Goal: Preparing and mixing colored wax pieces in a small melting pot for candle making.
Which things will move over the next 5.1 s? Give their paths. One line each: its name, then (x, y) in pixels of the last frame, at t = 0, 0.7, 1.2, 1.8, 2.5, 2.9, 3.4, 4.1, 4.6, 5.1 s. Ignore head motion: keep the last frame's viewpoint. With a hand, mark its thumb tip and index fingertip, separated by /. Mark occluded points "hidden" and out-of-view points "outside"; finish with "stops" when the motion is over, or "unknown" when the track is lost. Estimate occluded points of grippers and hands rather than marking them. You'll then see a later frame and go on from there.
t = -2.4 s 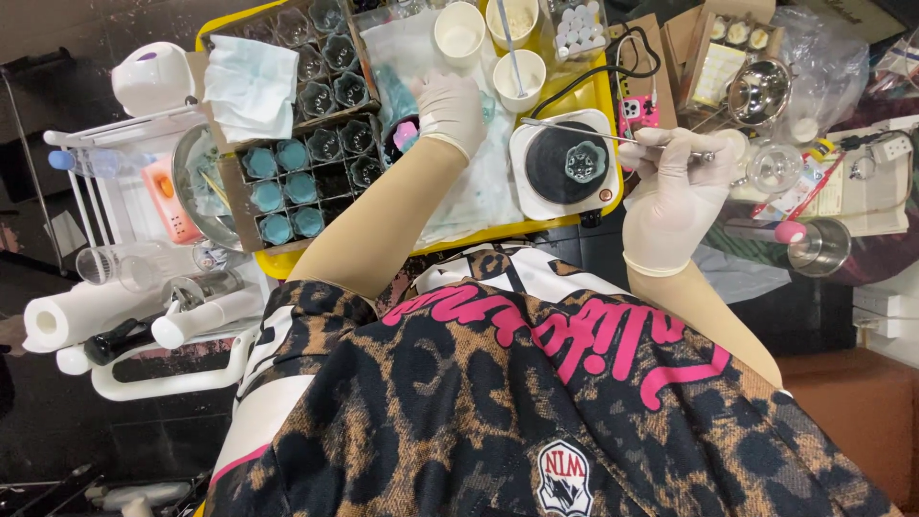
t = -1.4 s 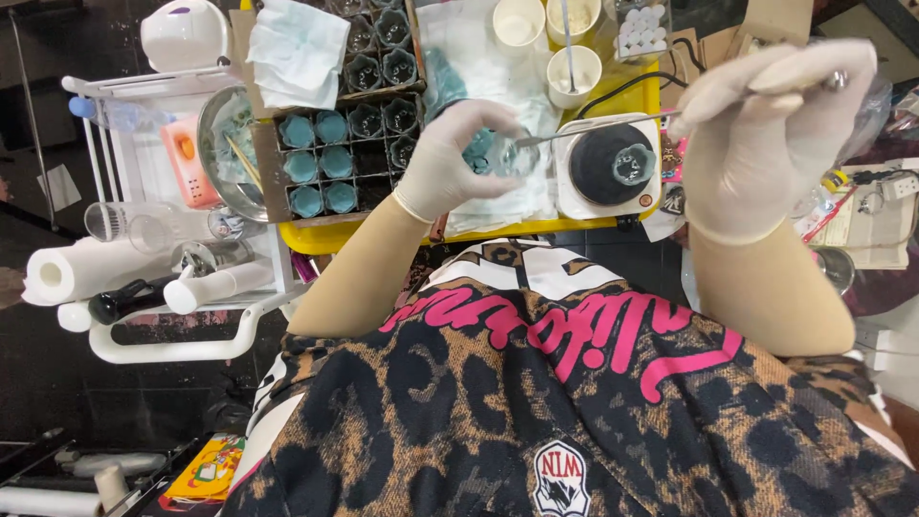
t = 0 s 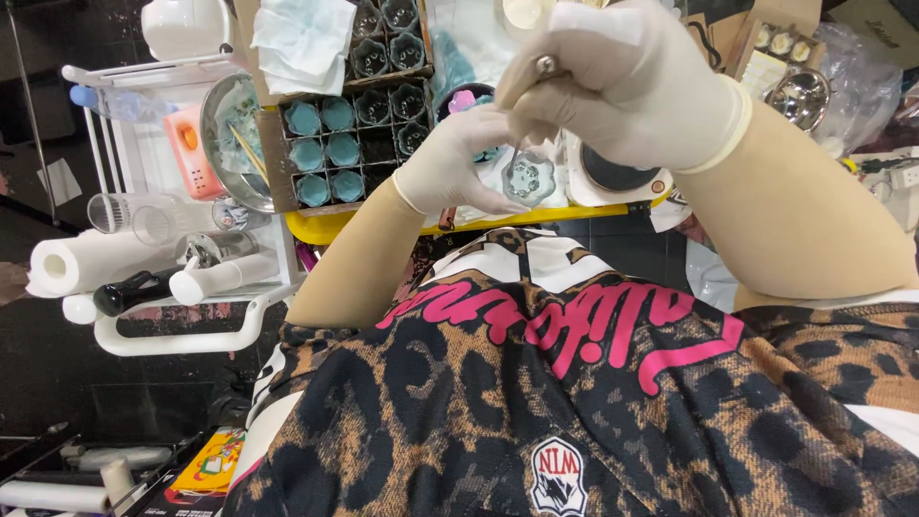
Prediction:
long thin metal stirring rod: (523, 129) (525, 118) (538, 108) (557, 107) (520, 101) (536, 104) (554, 111) (545, 236) (552, 249) (551, 274)
small flower-shaped glass candle cup: (527, 178) (510, 183) (499, 189) (497, 191) (499, 195) (493, 192) (487, 186) (501, 155) (491, 158) (488, 156)
left hand: (514, 207)/(522, 155) (494, 218)/(529, 169) (485, 219)/(508, 171) (482, 223)/(517, 177) (487, 231)/(525, 192) (480, 224)/(518, 187) (480, 223)/(501, 178) (527, 165)/(494, 129) (524, 170)/(471, 151) (515, 163)/(470, 145)
right hand: (521, 105)/(516, 101) (531, 92)/(530, 98) (569, 43)/(561, 74) (573, 66)/(586, 99) (542, 25)/(537, 61) (549, 53)/(560, 83) (601, 76)/(594, 89) (578, 327)/(592, 309) (577, 347)/(588, 331) (570, 345)/(585, 341)

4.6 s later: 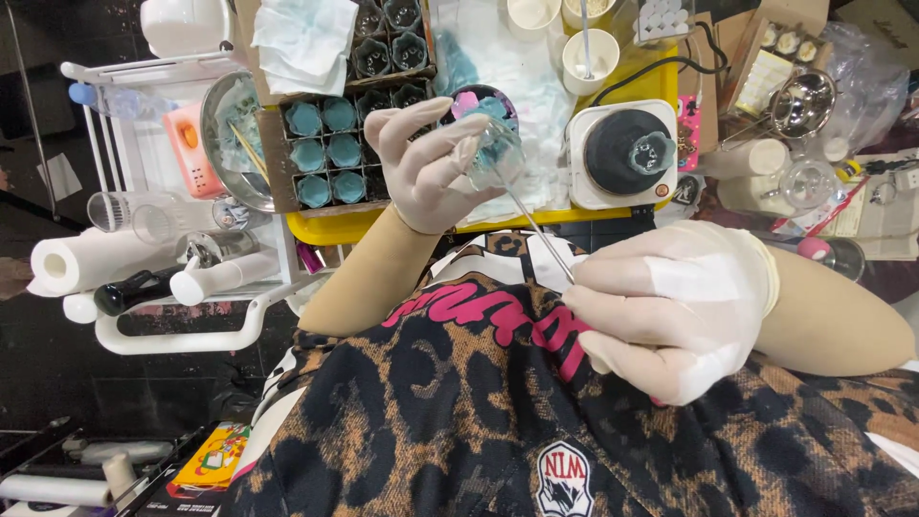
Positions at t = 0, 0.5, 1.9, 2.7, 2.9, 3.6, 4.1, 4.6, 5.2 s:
long thin metal stirring rod: (551, 248) (550, 274) (589, 189) (573, 199) (583, 200) (538, 125) (532, 121) (534, 139) (527, 136)
small flower-shaped glass candle cup: (491, 157) (488, 154) (490, 134) (491, 135) (493, 136) (454, 140) hidden hidden hidden
left hand: (524, 169)/(471, 149) (515, 162)/(470, 143) (512, 149)/(475, 130) (514, 156)/(476, 136) (516, 160)/(477, 137) (456, 163)/(449, 121) (441, 149)/(459, 100) (434, 129)/(461, 95) (437, 120)/(455, 98)
right hand: (576, 348)/(587, 332) (568, 346)/(584, 342) (653, 223)/(634, 207) (626, 231)/(635, 225) (640, 220)/(644, 215) (583, 122)/(585, 122) (575, 125)/(576, 121) (557, 154)/(563, 150) (546, 146)/(553, 145)

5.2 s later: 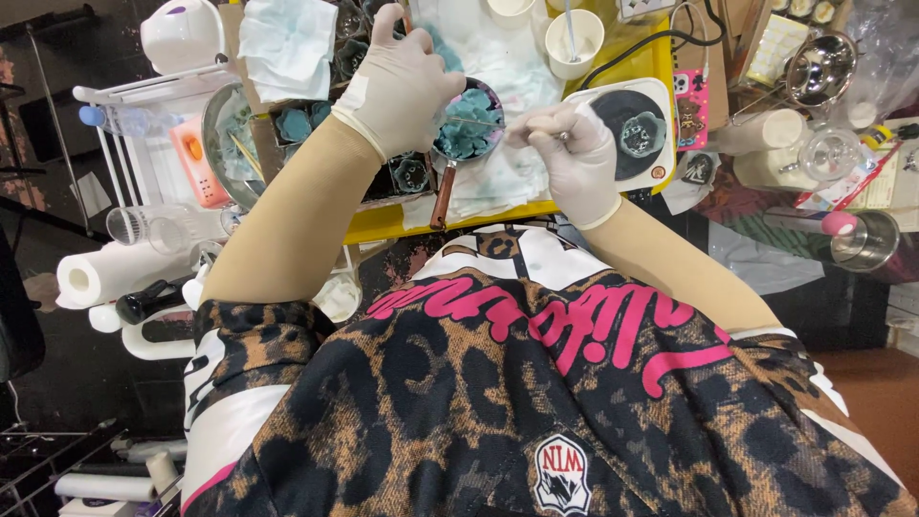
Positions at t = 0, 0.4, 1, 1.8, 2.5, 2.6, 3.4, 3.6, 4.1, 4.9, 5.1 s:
long thin metal stirring rod: (510, 128) (544, 117) (533, 128) (527, 132) (533, 172) (530, 188) (536, 192) (535, 187) (557, 181) (546, 202) (565, 166)
small flower-shaped glass candle cup: hidden (436, 121) (444, 130) (448, 133) (448, 134) (446, 125) (463, 107) (470, 109) (470, 113) (480, 125) (481, 122)
left hand: (423, 119)/(439, 95) (440, 145)/(434, 98) (459, 140)/(442, 107) (462, 143)/(449, 111) (469, 118)/(431, 149) (465, 106)/(441, 124) (484, 91)/(442, 105) (492, 98)/(450, 103) (485, 99)/(446, 115) (502, 111)/(458, 116) (503, 110)/(462, 117)
right hand: (530, 137)/(537, 135) (591, 111)/(593, 109) (585, 110)/(591, 114) (573, 119)/(585, 125) (582, 204)/(580, 204) (574, 221)/(576, 223) (570, 238)/(575, 237) (556, 229)/(571, 223) (581, 226)/(597, 220) (578, 234)/(582, 228) (599, 199)/(607, 195)

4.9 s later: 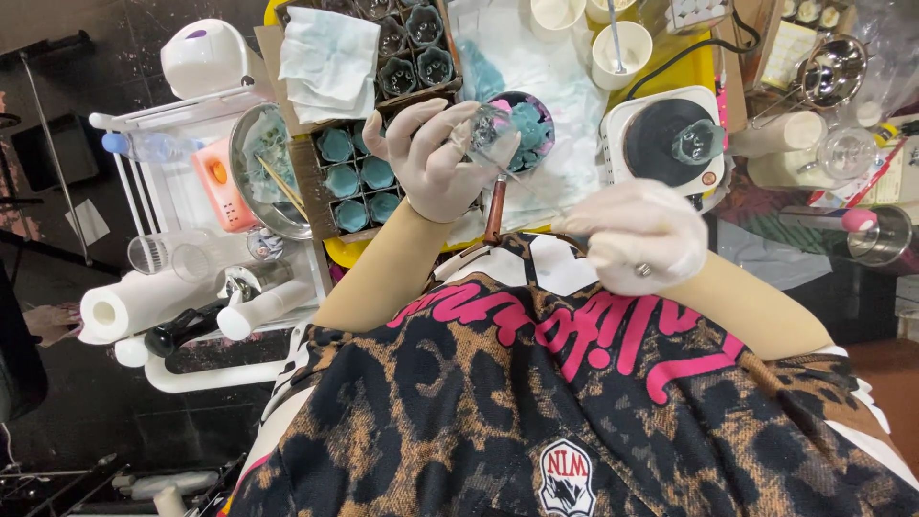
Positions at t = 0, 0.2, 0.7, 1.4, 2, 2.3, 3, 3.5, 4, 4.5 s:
long thin metal stirring rod: (557, 211) (575, 176) (558, 124) (550, 130) (552, 121) (545, 124) (567, 123) (587, 121) (812, 144) (778, 144)
small flower-shaped glass candle cup: (490, 138) (492, 135) (469, 141) hidden hidden (444, 132) (384, 169) (407, 160) stops
left hand: (511, 123)/(469, 130) (512, 122)/(473, 131) (478, 161)/(461, 121) (454, 137)/(469, 103) (447, 150)/(470, 103) (452, 155)/(439, 115) (408, 181)/(377, 166) (411, 165)/(380, 146) (616, 183)/(605, 127) (660, 167)/(639, 123)
right hand: (590, 241)/(594, 236) (610, 206)/(618, 202) (611, 115)/(612, 113) (579, 124)/(579, 124) (596, 108)/(593, 110) (585, 117)/(584, 116) (620, 115)/(620, 113) (632, 116)/(626, 111) outside/(909, 152) (854, 151)/(844, 147)

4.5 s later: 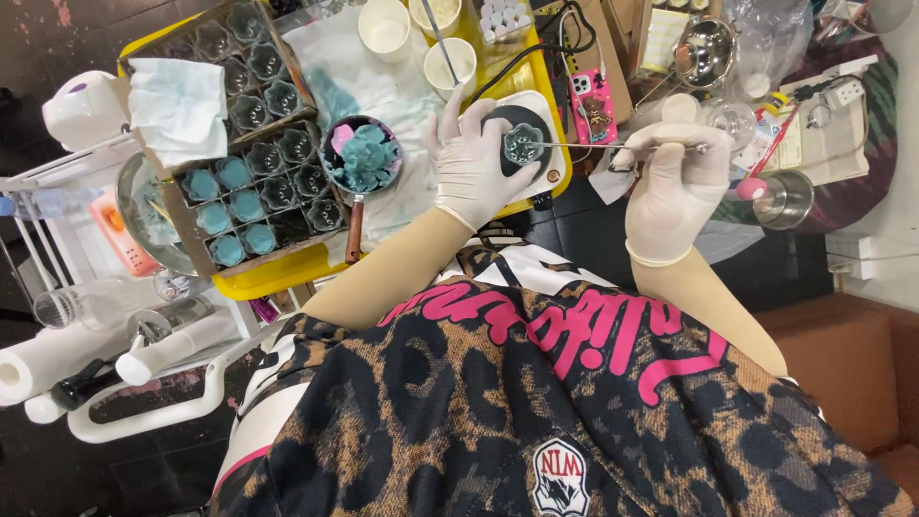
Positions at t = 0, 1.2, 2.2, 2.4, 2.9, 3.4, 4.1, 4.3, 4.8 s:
long thin metal stirring rod: (610, 145) (523, 159) (472, 181) (462, 187) (513, 159) (476, 147) (459, 101) (461, 102) (469, 100)
small flower-shaped glass candle cup: (523, 144) (432, 190) (471, 178) stops
left hand: (534, 171)/(507, 132) (450, 209)/(432, 175) (413, 209)/(389, 176) (398, 201)/(375, 171) (386, 193)/(368, 163) (416, 172)/(413, 149) (427, 142)/(423, 141) (424, 154)/(422, 152) (416, 160)/(409, 153)
right hand: (667, 146)/(665, 142) (588, 146)/(582, 138) (498, 175)/(489, 174) (475, 188)/(468, 183) (577, 126)/(566, 126) (511, 122)/(503, 137) (480, 65)/(471, 70) (484, 62)/(479, 71) (502, 59)/(495, 74)

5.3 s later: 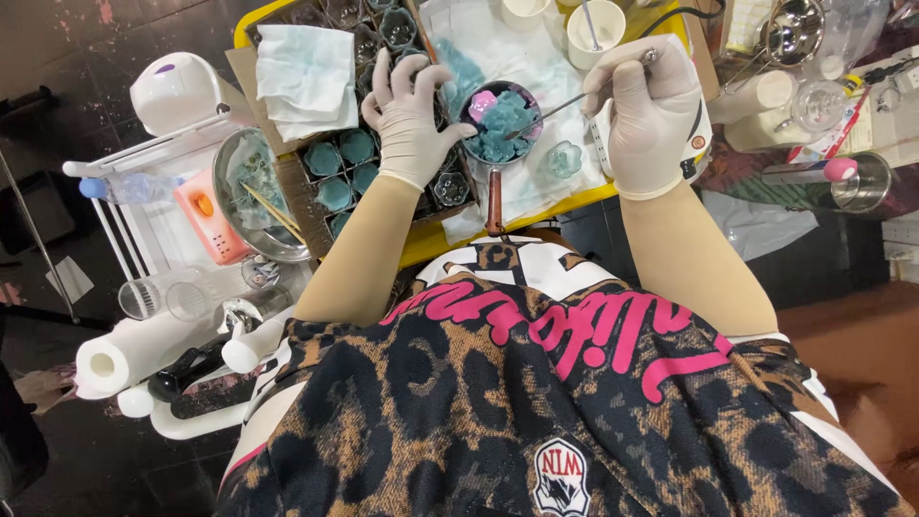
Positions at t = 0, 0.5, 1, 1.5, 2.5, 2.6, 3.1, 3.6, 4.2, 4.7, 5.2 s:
long thin metal stirring rod: (577, 98) (579, 97) (584, 100) (580, 106) (637, 138) (645, 146) (644, 164) (620, 170) (662, 158) (679, 170) (684, 161)
small flower-shaped glass candle cup: (561, 159) (561, 159) (561, 159) (561, 159) (561, 159) (561, 159) (561, 159) (561, 159) (584, 178) (586, 187) (581, 177)
left hand: (476, 134)/(448, 79) (466, 151)/(430, 62) (453, 181)/(464, 131) (454, 181)/(462, 138) (405, 143)/(479, 145) (432, 139)/(483, 146) (558, 219)/(552, 173) (559, 203)/(539, 177) (579, 194)/(562, 161) (587, 184)/(564, 172) (583, 177)/(557, 167)
right hand: (624, 56)/(613, 75) (637, 63)/(624, 77) (643, 79)/(628, 82) (641, 82)/(628, 86) (731, 137)/(701, 136) (754, 150)/(719, 145) (702, 147)/(683, 150) (655, 156)/(645, 165) (723, 138)/(706, 145) (756, 170)/(734, 163) (779, 170)/(748, 155)

